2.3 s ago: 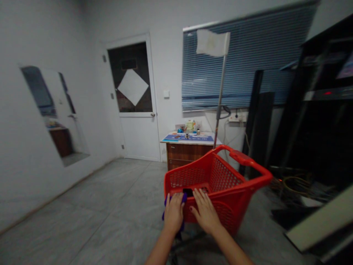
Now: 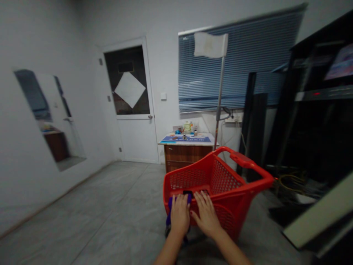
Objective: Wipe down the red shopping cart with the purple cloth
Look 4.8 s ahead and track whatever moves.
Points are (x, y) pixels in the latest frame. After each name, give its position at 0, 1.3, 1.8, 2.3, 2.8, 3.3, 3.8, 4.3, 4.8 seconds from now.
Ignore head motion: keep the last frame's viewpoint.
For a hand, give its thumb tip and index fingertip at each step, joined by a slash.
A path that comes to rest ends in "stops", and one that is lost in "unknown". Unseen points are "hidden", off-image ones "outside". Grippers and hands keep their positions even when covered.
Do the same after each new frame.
purple cloth: (179, 210) (184, 208) (184, 207) (187, 207) stops
left hand: (185, 204)/(188, 195) (191, 202)/(193, 193) (190, 203)/(193, 193) (192, 203)/(195, 192) (193, 202)/(196, 192) stops
right hand: (191, 210)/(194, 194) (199, 204)/(203, 191) stops

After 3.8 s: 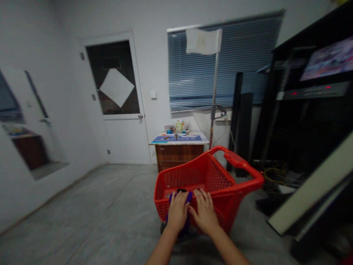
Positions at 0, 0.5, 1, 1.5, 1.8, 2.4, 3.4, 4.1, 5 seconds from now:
purple cloth: (179, 209) (179, 209) (179, 210) (174, 209) (170, 209) (174, 206) (179, 206) (184, 209) (185, 204)
left hand: (185, 203)/(189, 193) (184, 204)/(188, 193) (186, 202)/(189, 192) (180, 202)/(183, 193) (175, 201)/(178, 192) (180, 200)/(183, 190) (185, 200)/(189, 190) (188, 199)/(192, 189) (191, 198)/(194, 188)
right hand: (189, 206)/(193, 191) (189, 205)/(194, 191) (189, 205)/(194, 191) (190, 205)/(193, 190) (197, 202)/(201, 187) (194, 204)/(199, 188) (193, 204)/(199, 189) (190, 202)/(197, 188) (201, 202)/(207, 186)

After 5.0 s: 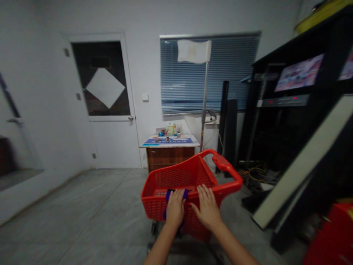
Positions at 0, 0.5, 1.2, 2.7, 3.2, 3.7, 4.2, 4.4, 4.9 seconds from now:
purple cloth: (176, 206) (177, 207) (178, 209) (187, 209) (186, 210) (184, 208) (188, 207) (194, 209) (192, 209)
left hand: (182, 200)/(185, 189) (182, 199)/(186, 189) (182, 199)/(187, 189) (189, 198)/(194, 189) (188, 199)/(192, 189) (188, 198)/(192, 188) (192, 198)/(198, 187) stops
right hand: (191, 203)/(197, 187) (190, 203)/(196, 187) (185, 206)/(192, 189) (192, 203)/(200, 187) (190, 205)/(198, 187) (199, 203)/(208, 186) stops

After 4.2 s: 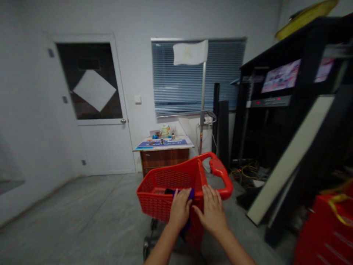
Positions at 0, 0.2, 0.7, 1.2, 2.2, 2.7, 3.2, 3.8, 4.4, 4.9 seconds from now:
red shopping cart: (183, 196) (183, 196) (183, 197) (183, 196) (183, 193) (183, 190) (183, 190) (184, 190) (186, 187) (190, 186)
right hand: (193, 204)/(202, 187) (194, 204)/(202, 188) (194, 205)/(202, 187) (196, 205)/(202, 187) (193, 202)/(202, 185) (186, 204)/(196, 185) (197, 202)/(204, 186) (191, 204)/(200, 188) (180, 206)/(191, 187) (176, 209)/(192, 188)

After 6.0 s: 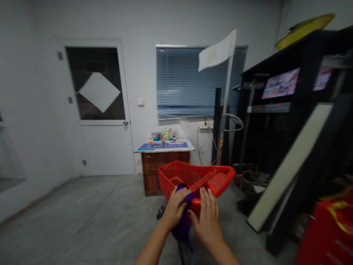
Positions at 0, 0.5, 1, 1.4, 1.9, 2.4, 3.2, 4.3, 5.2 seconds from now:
red shopping cart: (192, 188) (193, 188) (194, 190) (197, 194) (197, 193) (197, 194) (199, 196) (198, 193) (197, 191)
purple cloth: (181, 213) (183, 212) (174, 218) (165, 213) (166, 211) (167, 207) (166, 204) (168, 201) (169, 202)
left hand: (186, 202)/(191, 192) (188, 205)/(192, 193) (178, 205)/(183, 194) (169, 196)/(173, 188) (170, 198)/(175, 189) (169, 199)/(174, 187) (177, 200)/(184, 189) (176, 199)/(182, 188) (183, 196)/(188, 186)
right hand: (190, 209)/(203, 190) (193, 210)/(205, 190) (178, 213)/(195, 192) (186, 210)/(195, 190) (181, 211)/(190, 191) (179, 209)/(187, 189) (188, 207)/(197, 187) (185, 208)/(193, 188) (186, 208)/(194, 189)

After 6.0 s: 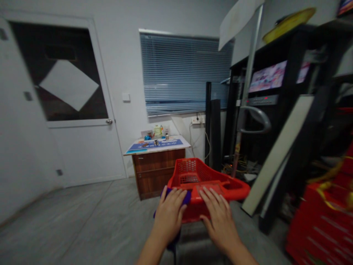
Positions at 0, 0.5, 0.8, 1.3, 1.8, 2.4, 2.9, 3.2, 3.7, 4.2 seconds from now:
red shopping cart: (199, 192) (203, 191) (202, 190) (204, 189) (196, 188) (190, 188) (190, 188) (189, 188) (187, 189) (185, 187)
purple cloth: (174, 208) (177, 207) (181, 200) (179, 204) (178, 197) (169, 204) (172, 202) (178, 196) (179, 195) (175, 198)
left hand: (183, 205)/(188, 192) (186, 192)/(188, 182) (189, 185)/(190, 177) (184, 179)/(185, 176) (189, 186)/(190, 176) (176, 185)/(175, 177) (181, 183)/(181, 176) (189, 182)/(186, 174) (191, 180)/(190, 173) (187, 181)/(185, 173)
right hand: (200, 213)/(203, 191) (200, 201)/(204, 181) (197, 194)/(200, 177) (198, 193)/(201, 175) (197, 189)/(197, 174) (190, 187)/(190, 173) (196, 181)/(194, 170) (195, 182)/(195, 171) (194, 182)/(193, 172) (197, 182)/(196, 172)

